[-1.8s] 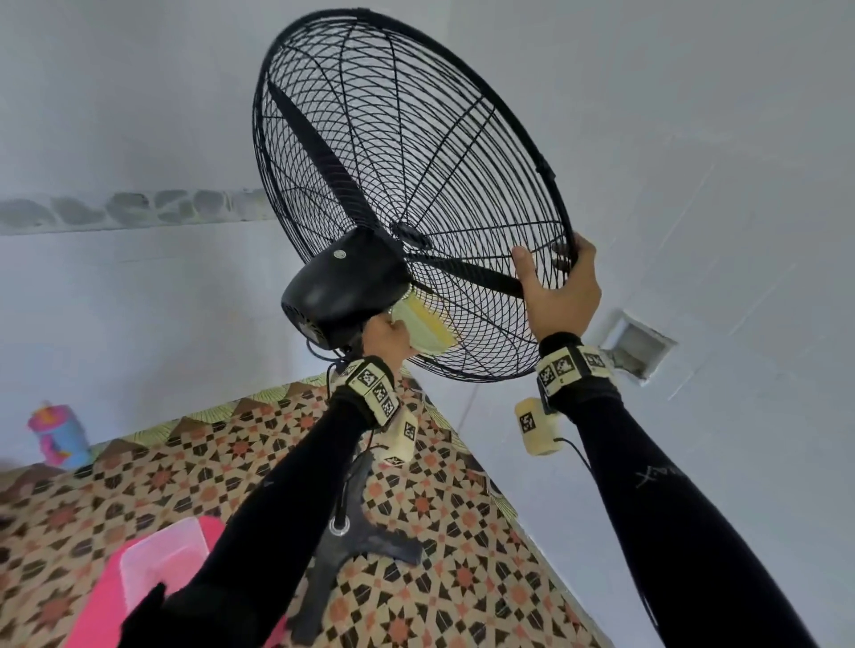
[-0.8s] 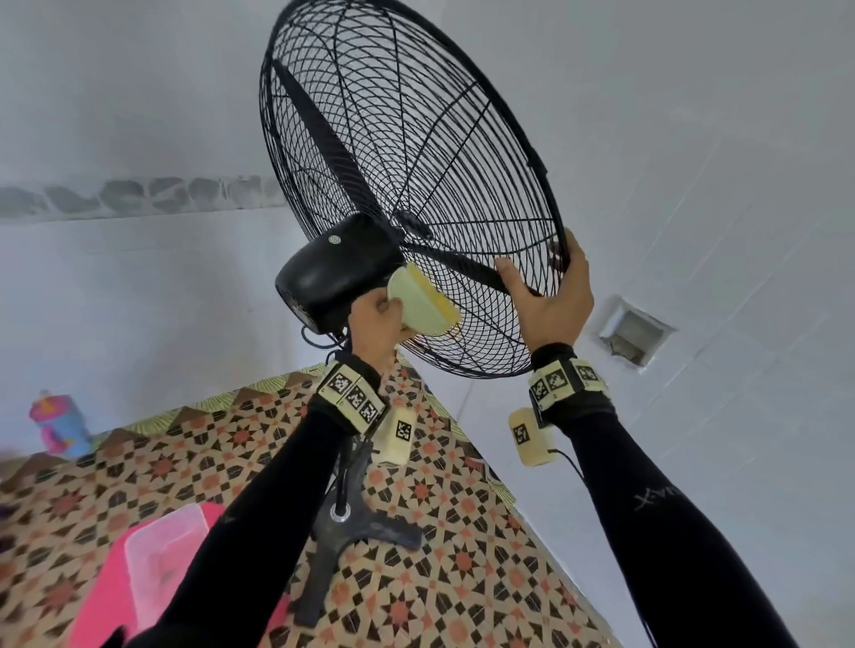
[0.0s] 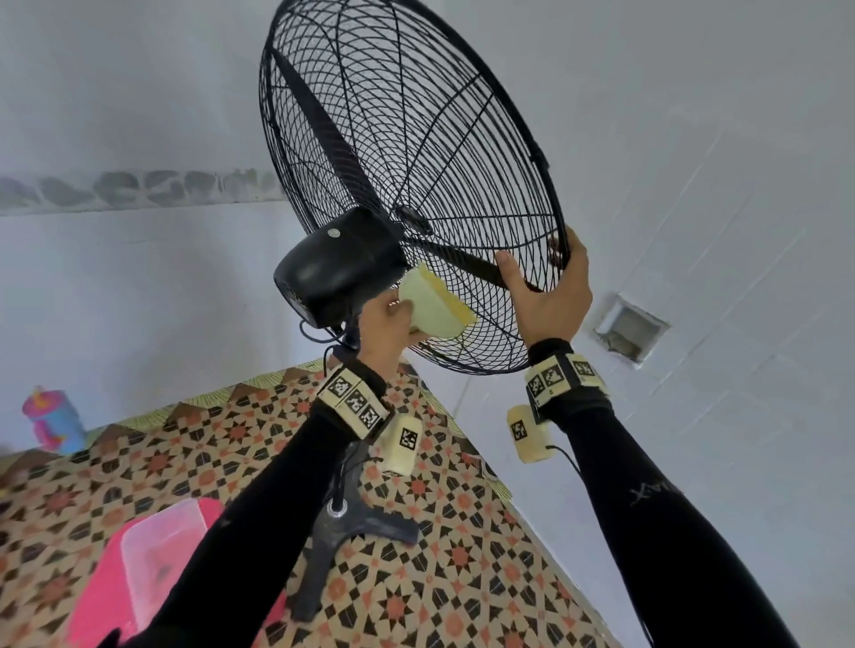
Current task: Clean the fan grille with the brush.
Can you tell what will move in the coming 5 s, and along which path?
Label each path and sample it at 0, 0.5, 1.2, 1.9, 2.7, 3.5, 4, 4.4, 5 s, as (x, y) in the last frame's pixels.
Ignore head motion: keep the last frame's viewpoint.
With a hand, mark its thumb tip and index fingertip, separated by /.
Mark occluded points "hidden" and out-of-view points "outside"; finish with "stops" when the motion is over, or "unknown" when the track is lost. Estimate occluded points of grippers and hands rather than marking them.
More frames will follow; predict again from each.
yellow-green hand brush: (433, 303) (430, 317) (439, 320) (442, 339) (452, 346) (474, 361) (472, 362) (474, 371) (477, 380)
black pedestal fan: (398, 227) (393, 228) (396, 230) (412, 237) (415, 238) (416, 241) (415, 241) (415, 239) (426, 244)
left hand: (406, 313)/(407, 305) (406, 322)/(404, 316) (412, 325)/(409, 318) (420, 350)/(416, 338) (428, 355)/(425, 345) (453, 377)/(447, 372) (457, 376)/(454, 372) (465, 376)/(462, 377) (471, 394)/(461, 387)
right hand: (509, 249)/(565, 232) (503, 250)/(558, 236) (506, 252)/(559, 239) (528, 278)/(545, 273) (526, 296)/(535, 289) (525, 300)/(538, 289) (524, 302)/(538, 291) (525, 299)/(538, 288) (543, 298)/(539, 298)

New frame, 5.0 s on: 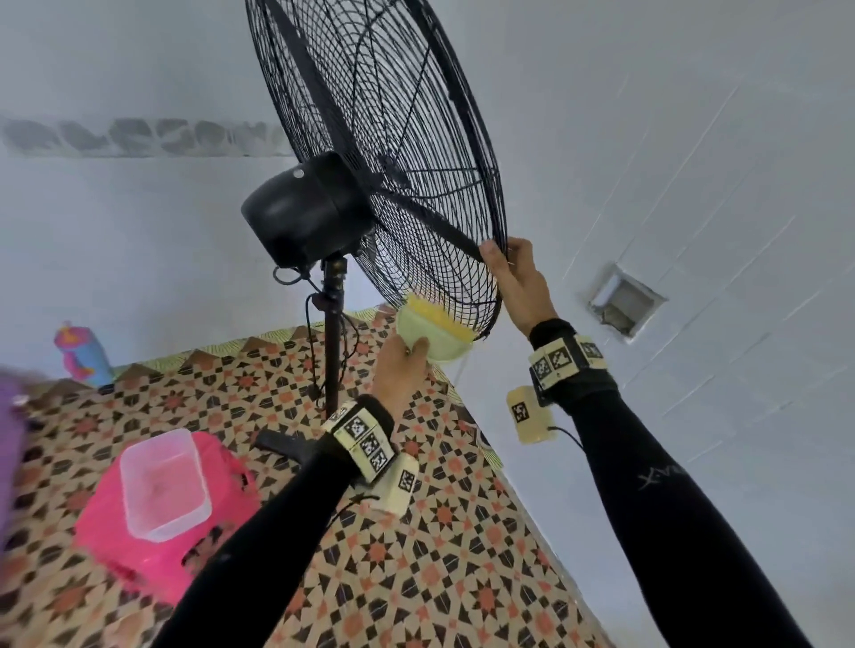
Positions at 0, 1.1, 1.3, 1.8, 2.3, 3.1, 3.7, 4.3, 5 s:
yellow-green hand brush: (433, 330) (464, 359) (473, 314) (487, 329) (477, 329) (460, 283) (368, 236) (388, 250) (429, 282)
black pedestal fan: (374, 182) (433, 205) (431, 198) (431, 203) (424, 201) (401, 187) (356, 169) (367, 173) (364, 175)
left hand: (423, 342)/(418, 336) (460, 367)/(469, 376) (469, 332)/(472, 336) (478, 349)/(471, 362) (465, 361)/(454, 352) (445, 296)/(434, 313) (351, 245)/(344, 220) (367, 256)/(364, 239) (402, 287)/(397, 266)
right hand: (488, 243)/(494, 248) (486, 251)/(498, 249) (488, 242)/(499, 241) (489, 245)/(501, 242) (487, 240)/(499, 239) (461, 188)/(498, 171) (458, 175)/(507, 163) (456, 183)/(504, 170) (469, 183)/(507, 172)

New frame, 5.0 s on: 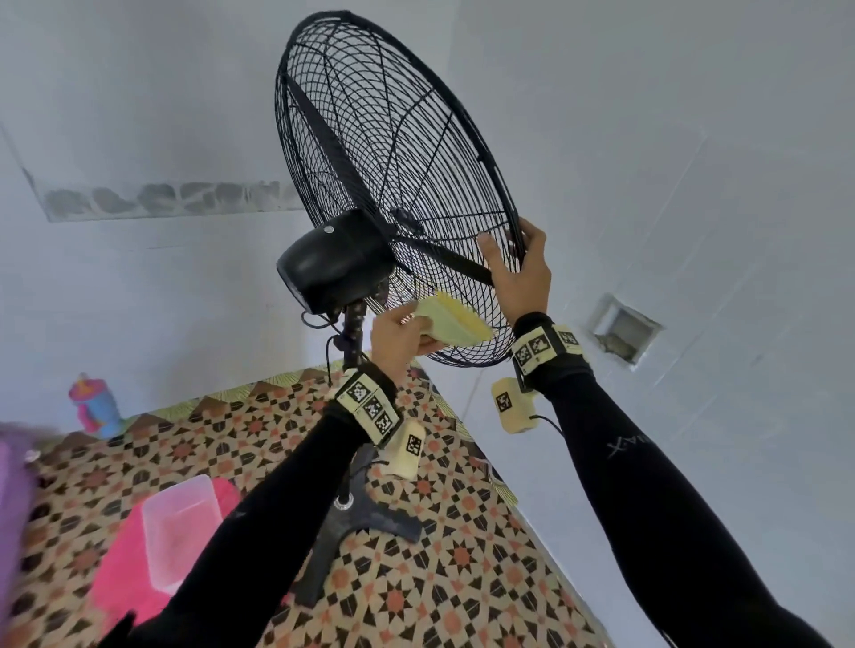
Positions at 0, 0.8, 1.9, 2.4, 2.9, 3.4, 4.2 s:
yellow-green hand brush: (449, 321) (472, 345) (494, 368) (469, 362) (444, 335) (398, 285) (396, 256)
black pedestal fan: (393, 231) (395, 237) (426, 260) (437, 261) (433, 252) (407, 237) (376, 220)
left hand: (426, 326)/(419, 307) (448, 348)/(434, 328) (494, 384)/(472, 369) (458, 382)/(447, 366) (426, 355)/(408, 342) (381, 295)/(366, 283) (383, 257)/(375, 248)
right hand: (485, 235)/(516, 223) (520, 238)/(519, 227) (477, 258)/(502, 262) (481, 257)/(502, 259) (487, 252)/(510, 251) (464, 210)/(504, 195) (479, 201)/(512, 193)

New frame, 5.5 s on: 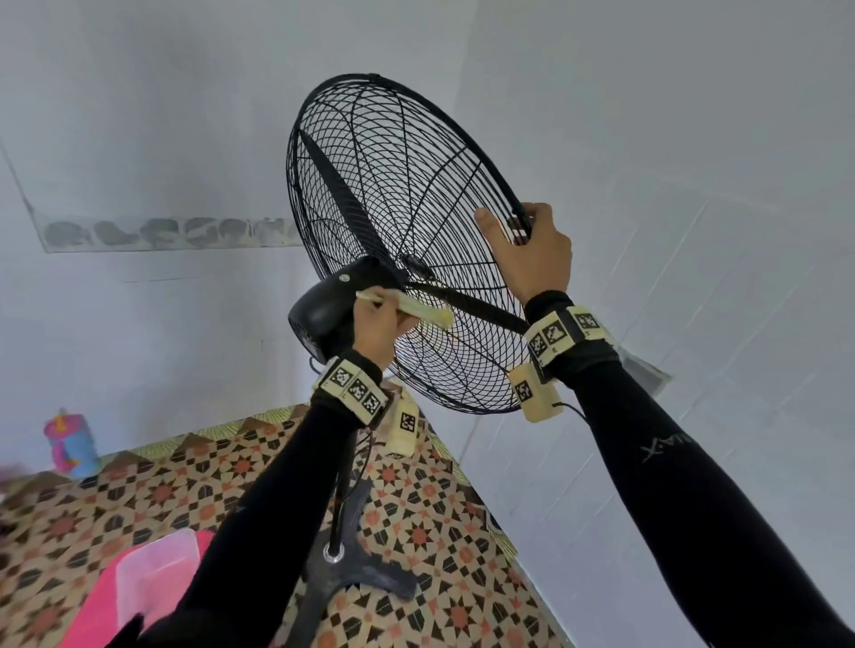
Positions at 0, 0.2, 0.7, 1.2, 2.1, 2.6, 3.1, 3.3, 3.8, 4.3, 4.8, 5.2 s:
yellow-green hand brush: (418, 309) (404, 301) (413, 316) (401, 295) (431, 332) (450, 347) (445, 343) (426, 301) (432, 308) (454, 353) (451, 350) (459, 375)
black pedestal fan: (403, 275) (401, 273) (405, 278) (407, 277) (408, 280) (411, 281) (413, 283) (413, 280) (414, 283) (417, 286) stops
left hand: (393, 296)/(390, 294) (381, 293)/(378, 291) (388, 307)/(385, 308) (379, 296)/(378, 296) (407, 320)/(407, 319) (425, 337)/(426, 333) (418, 330)/(422, 328) (397, 298)/(395, 294) (407, 313)/(409, 310) (425, 341)/(430, 340) (419, 337)/(422, 339) (428, 365)/(432, 360)
right hand: (484, 207)/(515, 209) (480, 204)/(512, 207) (482, 209)/(513, 214) (478, 215)/(511, 218) (478, 215)/(511, 219) (515, 245)/(518, 251) (509, 251)/(516, 255) (506, 249)/(514, 255) (518, 286)/(520, 298) stops

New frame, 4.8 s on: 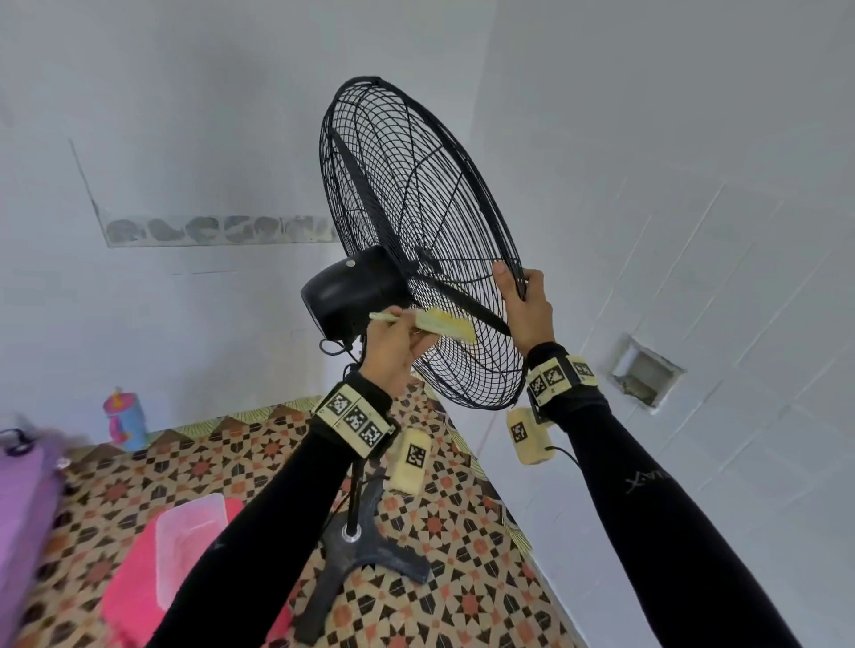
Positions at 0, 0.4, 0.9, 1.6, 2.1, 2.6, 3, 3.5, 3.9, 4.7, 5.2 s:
yellow-green hand brush: (440, 323) (447, 348) (456, 327) (477, 359) (497, 297) (562, 276) (526, 257) (523, 229) (524, 252) (546, 267) (546, 249)
black pedestal fan: (410, 267) (412, 268) (411, 267) (416, 267) (415, 256) (415, 248) (407, 244) (392, 247) stops
left hand: (412, 311)/(413, 313) (419, 337)/(423, 333) (425, 313)/(426, 306) (455, 342)/(454, 341) (469, 264)/(494, 223) (503, 239)/(535, 184) (481, 235)/(534, 171) (483, 235)/(540, 177) stops
right hand: (500, 266)/(509, 280) (495, 268)/(506, 281) (500, 267)/(510, 279) (505, 267)/(518, 270) (509, 308)/(524, 316) (560, 289)/(595, 269) (534, 276)/(543, 277) (523, 235)/(527, 220) (520, 257)/(530, 243) (543, 262)/(548, 262) (545, 254)/(552, 244)

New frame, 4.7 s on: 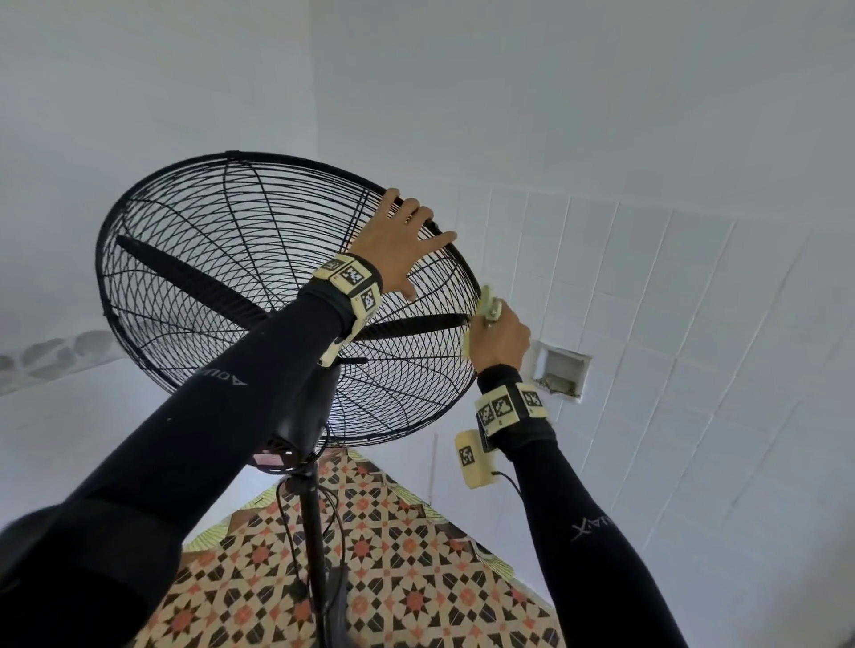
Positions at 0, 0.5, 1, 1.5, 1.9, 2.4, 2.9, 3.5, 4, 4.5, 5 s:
yellow-green hand brush: (484, 313) (478, 296) (460, 262) (463, 274) (463, 234) (461, 254) (451, 275) (388, 314) (361, 334) (362, 339) (367, 332)
black pedestal fan: (302, 337) (302, 334) (306, 332) (293, 324) stops
left hand: (415, 297)/(449, 228) (414, 295)/(447, 226) (413, 289)/(443, 215) (376, 265)/(391, 179) (379, 261)/(395, 180) (381, 264)/(398, 180) (351, 260)/(349, 161) stops
right hand: (480, 309)/(483, 306) (480, 301)/(481, 289) (469, 279)/(468, 259) (469, 278)/(471, 265) (476, 231)/(485, 212) (482, 248)/(487, 236) (463, 278)/(467, 269) (374, 319)/(382, 324) (332, 361)/(339, 360) (338, 367)/(338, 368) (346, 359)/(347, 362)

